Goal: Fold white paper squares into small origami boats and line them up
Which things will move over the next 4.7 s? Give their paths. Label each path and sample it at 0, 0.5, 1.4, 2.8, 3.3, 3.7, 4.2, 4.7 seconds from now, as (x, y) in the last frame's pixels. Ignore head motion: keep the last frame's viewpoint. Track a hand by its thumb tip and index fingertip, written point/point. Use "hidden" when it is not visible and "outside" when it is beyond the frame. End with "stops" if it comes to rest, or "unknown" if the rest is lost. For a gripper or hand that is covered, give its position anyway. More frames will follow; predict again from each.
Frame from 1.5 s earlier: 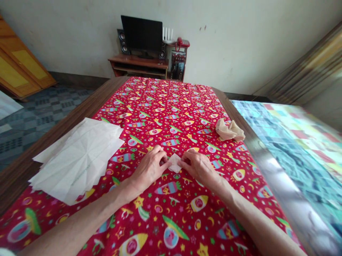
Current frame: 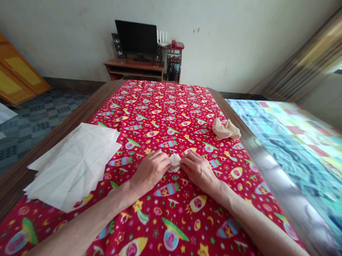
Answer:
small white origami paper boat: (175, 160) (174, 163) (173, 165) (175, 165) (176, 171) (176, 171) (176, 152) (174, 152)
left hand: (171, 164)/(171, 167) (169, 161)/(166, 164) (166, 164)/(165, 168) (171, 161)/(168, 160) (174, 164)/(171, 162) (175, 162)/(173, 164) (165, 146)/(164, 149) (158, 148)/(157, 151)
right hand: (182, 164)/(180, 167) (179, 162)/(180, 165) (177, 162)/(181, 163) (179, 157)/(180, 159) (180, 166)/(179, 165) (177, 162)/(178, 165) (189, 149)/(188, 151) (190, 150)/(190, 154)

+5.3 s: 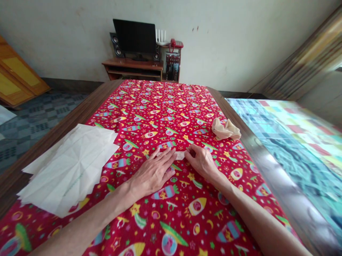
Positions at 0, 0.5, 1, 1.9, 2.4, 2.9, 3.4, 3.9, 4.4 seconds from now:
small white origami paper boat: (176, 155) (174, 156) (171, 156) (170, 158) (169, 162) (173, 164) (174, 164) (176, 163) (178, 158)
left hand: (174, 171)/(180, 157) (172, 171)/(177, 157) (159, 167)/(163, 158) (166, 156)/(165, 166) (170, 158)/(168, 165) (170, 160)/(166, 167) (171, 160)/(168, 169) (175, 161)/(168, 169) (172, 157)/(173, 155)
right hand: (187, 152)/(187, 155) (178, 168)/(173, 159) (184, 163)/(181, 160) (180, 168)/(179, 169) (177, 161)/(176, 159) (181, 159)/(181, 164) (176, 165)/(176, 164) (180, 160)/(177, 161) (182, 158)/(179, 160)

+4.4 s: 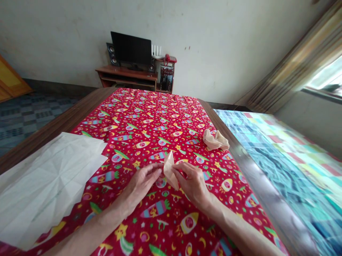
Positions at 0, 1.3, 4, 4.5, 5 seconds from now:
small white origami paper boat: (170, 171) (222, 129) (197, 140) stops
right hand: (174, 170)/(171, 171) (225, 128)/(223, 127) (175, 185)/(179, 190) stops

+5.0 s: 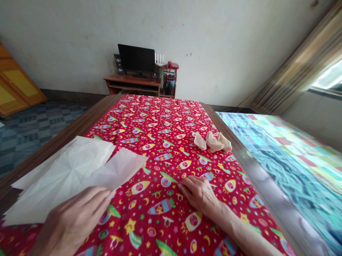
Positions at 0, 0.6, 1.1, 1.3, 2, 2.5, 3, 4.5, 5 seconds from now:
creased white paper sheet: hidden (158, 182) (165, 185) (166, 186) (165, 170) stops
right hand: (181, 185)/(183, 189) (177, 193)/(171, 190) (187, 186)/(179, 186) (187, 193)/(180, 190) (183, 173)/(186, 181) (181, 168)/(185, 174) (181, 169)/(185, 174) (183, 184)/(179, 181) (180, 204)/(176, 183)

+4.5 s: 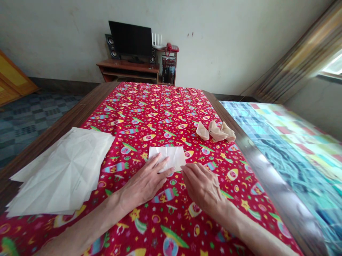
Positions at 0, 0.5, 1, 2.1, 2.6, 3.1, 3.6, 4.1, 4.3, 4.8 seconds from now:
left hand: (166, 179)/(175, 170) (159, 183)/(171, 172) (159, 183)/(169, 172) unknown
right hand: (186, 174)/(181, 171) (183, 193)/(179, 173) (181, 174)/(180, 177) (186, 164)/(189, 172) (186, 164)/(189, 169) (172, 194)/(169, 171) (179, 184)/(178, 175) (177, 169)/(175, 152) (181, 168)/(179, 153) (163, 174)/(159, 172)

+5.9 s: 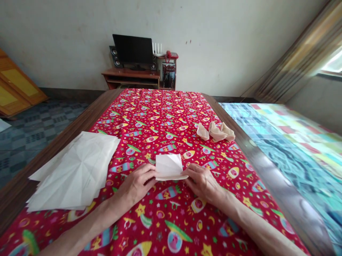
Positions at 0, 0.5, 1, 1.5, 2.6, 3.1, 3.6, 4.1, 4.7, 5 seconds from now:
creased white paper sheet: (169, 167) (169, 164) (171, 163) (170, 163) (169, 164) (173, 155) (173, 164) stops
left hand: (156, 176)/(161, 177) (158, 168)/(153, 174) (167, 175)/(175, 162) (170, 183)/(178, 169) (154, 186)/(164, 173) (149, 178)/(159, 162) (165, 180)/(171, 173) (166, 175)/(163, 182) (165, 174)/(160, 179) (165, 174)/(161, 179)
right hand: (185, 177)/(183, 179) (181, 165)/(186, 173) (180, 164)/(185, 171) (181, 164)/(183, 167) (187, 167)/(186, 166) (186, 160)/(188, 164) (180, 177)/(181, 180) (181, 176)/(181, 178) (186, 187)/(177, 178) (185, 188)/(179, 178)

